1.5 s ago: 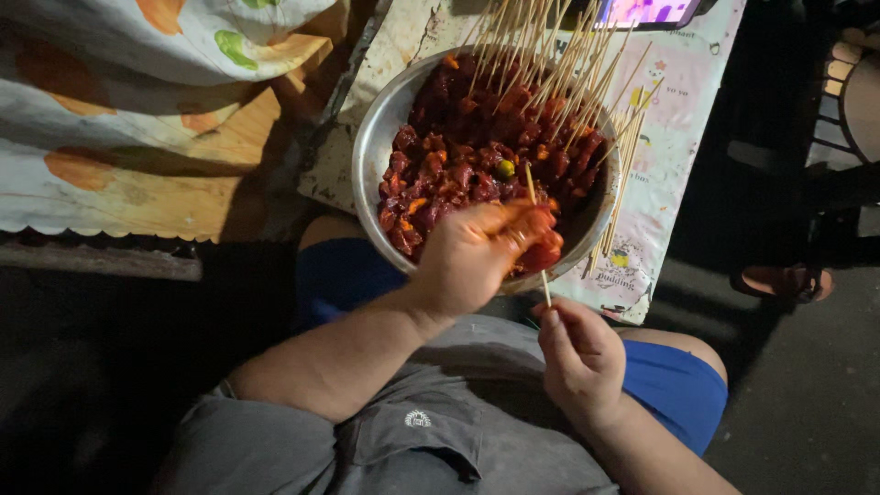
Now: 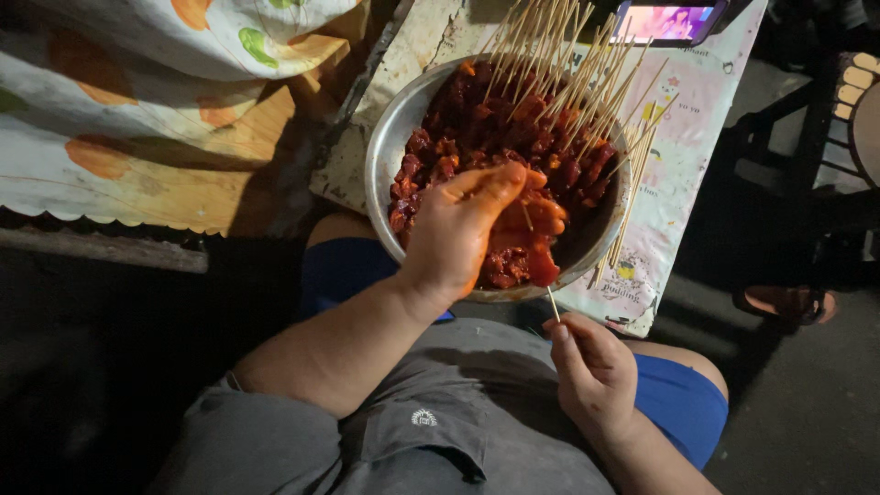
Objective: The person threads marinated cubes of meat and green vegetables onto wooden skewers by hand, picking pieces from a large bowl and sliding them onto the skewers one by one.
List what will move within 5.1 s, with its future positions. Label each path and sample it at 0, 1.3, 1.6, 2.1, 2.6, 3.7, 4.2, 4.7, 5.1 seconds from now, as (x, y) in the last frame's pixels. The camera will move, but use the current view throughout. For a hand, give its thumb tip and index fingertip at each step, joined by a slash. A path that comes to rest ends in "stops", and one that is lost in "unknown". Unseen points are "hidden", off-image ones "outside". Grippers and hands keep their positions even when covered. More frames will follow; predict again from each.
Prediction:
wooden skewer with meat cubes: (540, 261) (580, 233) (583, 235) (573, 237) (566, 237) (536, 251) (526, 255) (530, 253) (544, 252)
dark red marinated meat chunk: hidden hidden hidden hidden (509, 182) (504, 180) (505, 183) (519, 192) (527, 183)
left hand: (511, 172)/(540, 184) (503, 208)/(504, 193) (497, 225)/(507, 217) (484, 225)/(483, 218) (508, 173)/(520, 168) (498, 157)/(518, 166) (499, 165)/(512, 157) (522, 178)/(532, 173) (514, 170)/(542, 182)
right hand: (558, 333)/(551, 326) (589, 317)/(574, 313) (591, 318)/(578, 312) (583, 319)/(573, 314) (580, 320)/(566, 315) (560, 325)/(550, 319) (550, 325)/(545, 318) (553, 325)/(546, 318) (564, 322)/(553, 318)

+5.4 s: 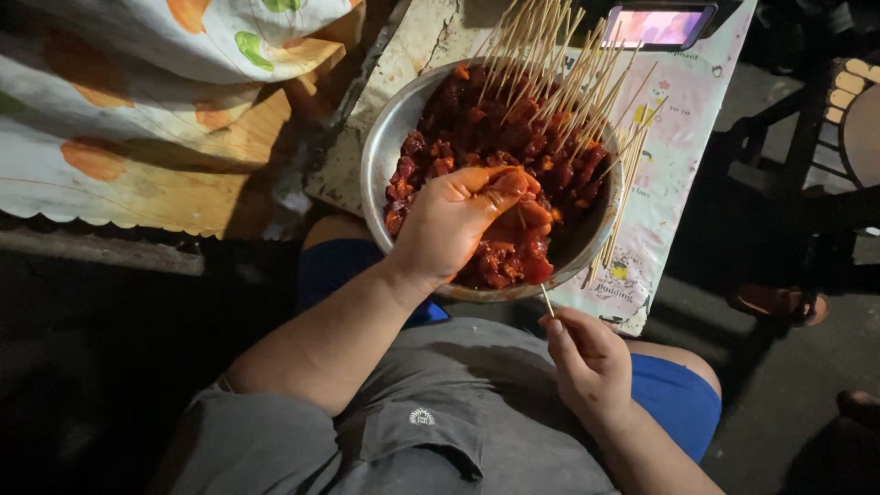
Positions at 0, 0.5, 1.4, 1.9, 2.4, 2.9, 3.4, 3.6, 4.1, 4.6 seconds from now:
wooden skewer with meat cubes: (535, 257) (537, 263) (545, 244) (542, 240) (537, 239) (536, 252) (542, 239) (544, 240) (581, 219) (406, 264)
dark red marinated meat chunk: (517, 186) (527, 205) (540, 193) (534, 186) (528, 181) (530, 212) (542, 232) (543, 229) (580, 208) (398, 253)
left hand: (513, 180)/(536, 193) (524, 203)/(546, 210) (556, 246)/(568, 244) (549, 249)/(560, 255) (532, 224)/(553, 232) (517, 179)/(549, 172) (545, 228)/(565, 222) (556, 246)/(566, 236) (483, 215)/(484, 206) (506, 238)/(486, 229)
right hand: (553, 326)/(545, 319) (552, 331)/(543, 327) (555, 325)/(544, 314) (547, 326)/(541, 322) (548, 323)/(544, 316) (547, 329)/(541, 322) (551, 325)/(547, 318) (553, 325)/(546, 320) (591, 307)/(580, 305) (500, 398)/(511, 378)

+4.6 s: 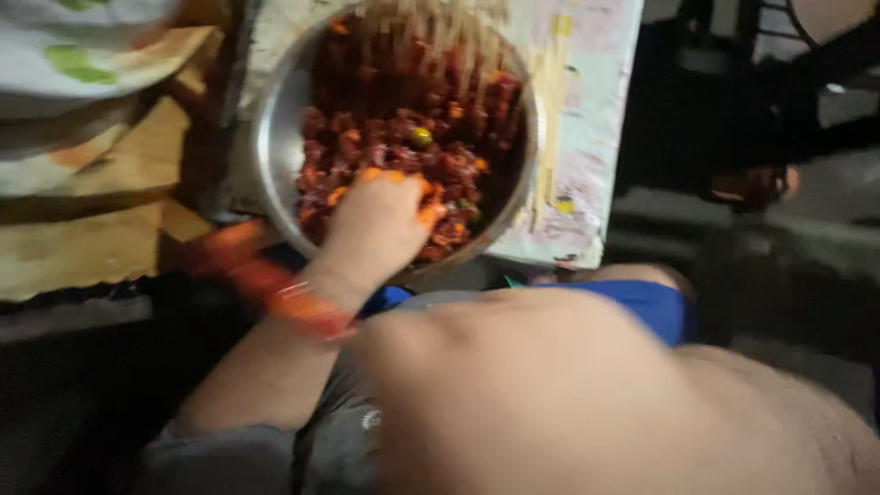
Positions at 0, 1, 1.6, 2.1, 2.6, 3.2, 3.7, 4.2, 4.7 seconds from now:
wooden skewer with meat cubes: (268, 285) (500, 181) (501, 190) (507, 190) (498, 192) (469, 204) (461, 218) (482, 199) (479, 202)
dark red marinated meat chunk: (254, 275) (497, 172) (497, 179) (503, 181) (494, 184) (465, 199) (455, 211) (478, 191) (473, 196)
small marinated meat piece: hidden hidden hidden hidden (407, 167) (323, 112) (337, 128) hidden hidden
left hand: (438, 207)/(416, 202) (407, 182)/(403, 161) (412, 174)/(386, 178) (398, 167)/(393, 149) (409, 162)/(423, 161) (327, 103)/(355, 100) (372, 144)/(367, 111) (388, 182)/(388, 128) (396, 167)/(376, 156)
right hand: (402, 408)/(420, 378) (537, 280)/(521, 276) (536, 271)/(522, 268) (537, 269)/(525, 266) (530, 269)/(517, 268) (515, 275)/(505, 272) (506, 279)/(497, 274) (519, 271)/(512, 263) (518, 272)/(509, 265)

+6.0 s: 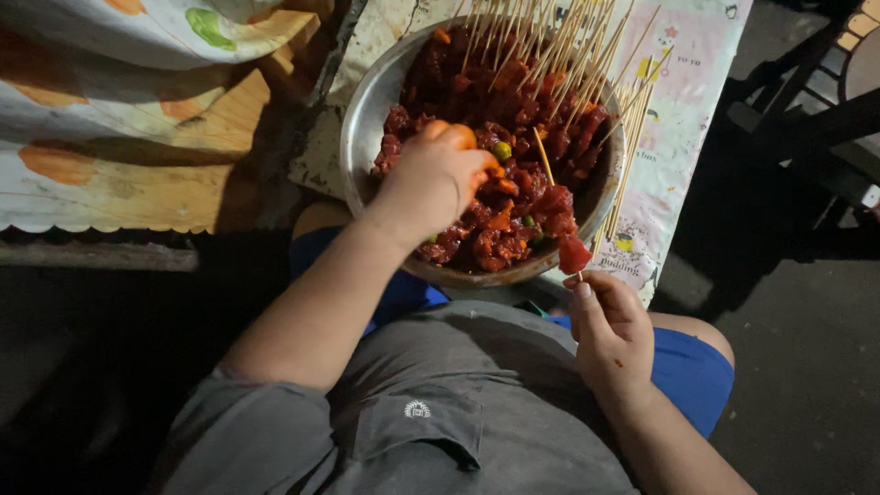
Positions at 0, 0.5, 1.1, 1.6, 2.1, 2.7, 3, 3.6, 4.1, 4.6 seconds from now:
wooden skewer with meat cubes: (558, 209) (564, 211) (544, 214) (525, 223) (519, 228) (529, 229) (528, 229) (536, 229) (531, 225) (523, 223)
dark red marinated meat chunk: (555, 201) (561, 203) (541, 206) (522, 217) (516, 224) (525, 221) (525, 222) (532, 221) hidden hidden
bright red marinated meat piece: hidden (478, 161) (473, 164) (473, 142) (473, 147) (496, 162) (501, 170) (511, 175) (507, 168) (494, 164)
left hand: (479, 179)/(489, 168) (473, 150)/(487, 147) (481, 169)/(500, 150) (455, 125)/(485, 144) (461, 131)/(487, 133) (487, 155)/(513, 156) (489, 155)/(511, 154) (490, 172)/(513, 146) (537, 219)/(551, 217) (524, 201)/(543, 210)
right hand: (583, 291)/(573, 283) (584, 292)/(575, 285) (572, 291)/(562, 285) (562, 299)/(553, 290) (553, 302)/(549, 290) (556, 302)/(551, 288) (552, 302)/(548, 291) (558, 301)/(551, 289) (557, 299)/(548, 292) (554, 300)/(547, 295)

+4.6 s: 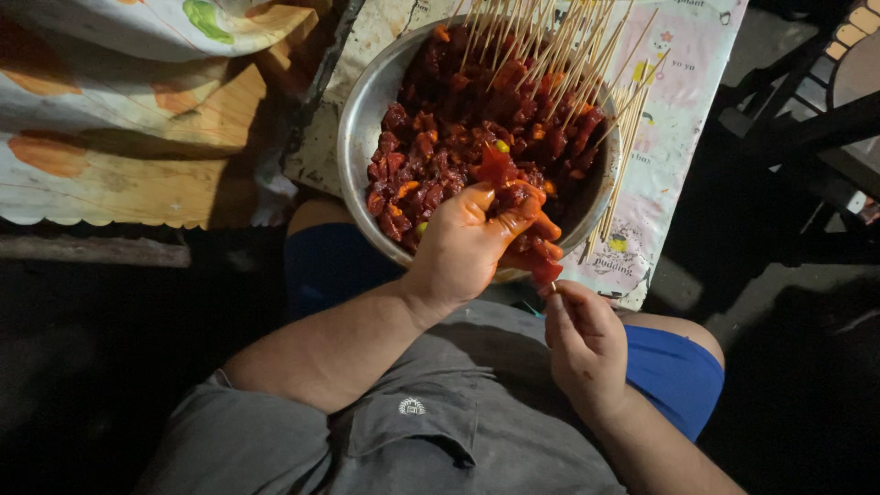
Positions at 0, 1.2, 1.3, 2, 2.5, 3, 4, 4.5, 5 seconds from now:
wooden skewer with meat cubes: (524, 224) (521, 205) (519, 205) (527, 203) (530, 203) (520, 209) (519, 200) (421, 50) (432, 46)
bright red marinated meat piece: (495, 165) (493, 146) (490, 145) (504, 144) (507, 146) (493, 159) (494, 149) hidden hidden
left hand: (526, 202)/(544, 211) (540, 223)/(554, 222) (536, 221)/(551, 222) (559, 259)/(568, 215) (546, 245)/(551, 187) (527, 212)/(530, 184) (494, 217)/(524, 196) (416, 76)/(407, 75) (440, 107)/(423, 77)
right hand: (553, 301)/(546, 296) (553, 299)/(545, 294) (553, 299)/(545, 294) (556, 298)/(547, 293) (559, 300)/(550, 295) (557, 300)/(548, 296) (566, 296)/(551, 295) (782, 376)/(731, 277) (853, 437)/(836, 387)

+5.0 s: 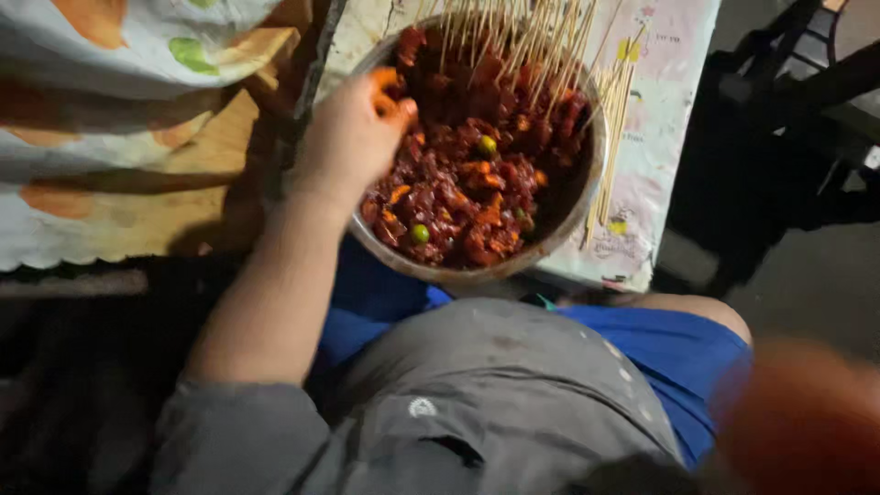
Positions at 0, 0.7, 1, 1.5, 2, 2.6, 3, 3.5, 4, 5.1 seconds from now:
left hand: (422, 113)/(403, 85) (454, 235)/(446, 195) (459, 227)/(455, 189) (467, 217)/(463, 184) (473, 247)/(468, 216) (477, 202)/(473, 167) (471, 225)/(468, 188) (477, 242)/(473, 209) (472, 235)/(467, 201) (347, 137)/(302, 109)
right hand: (850, 401)/(834, 353) (632, 253)/(636, 242) (610, 192)/(628, 197) (630, 171)/(617, 177) (756, 108)/(745, 103) (716, 198)/(705, 198) (720, 203)/(708, 197) (625, 210)/(611, 212) (642, 188)/(638, 192) (626, 169)/(593, 177)

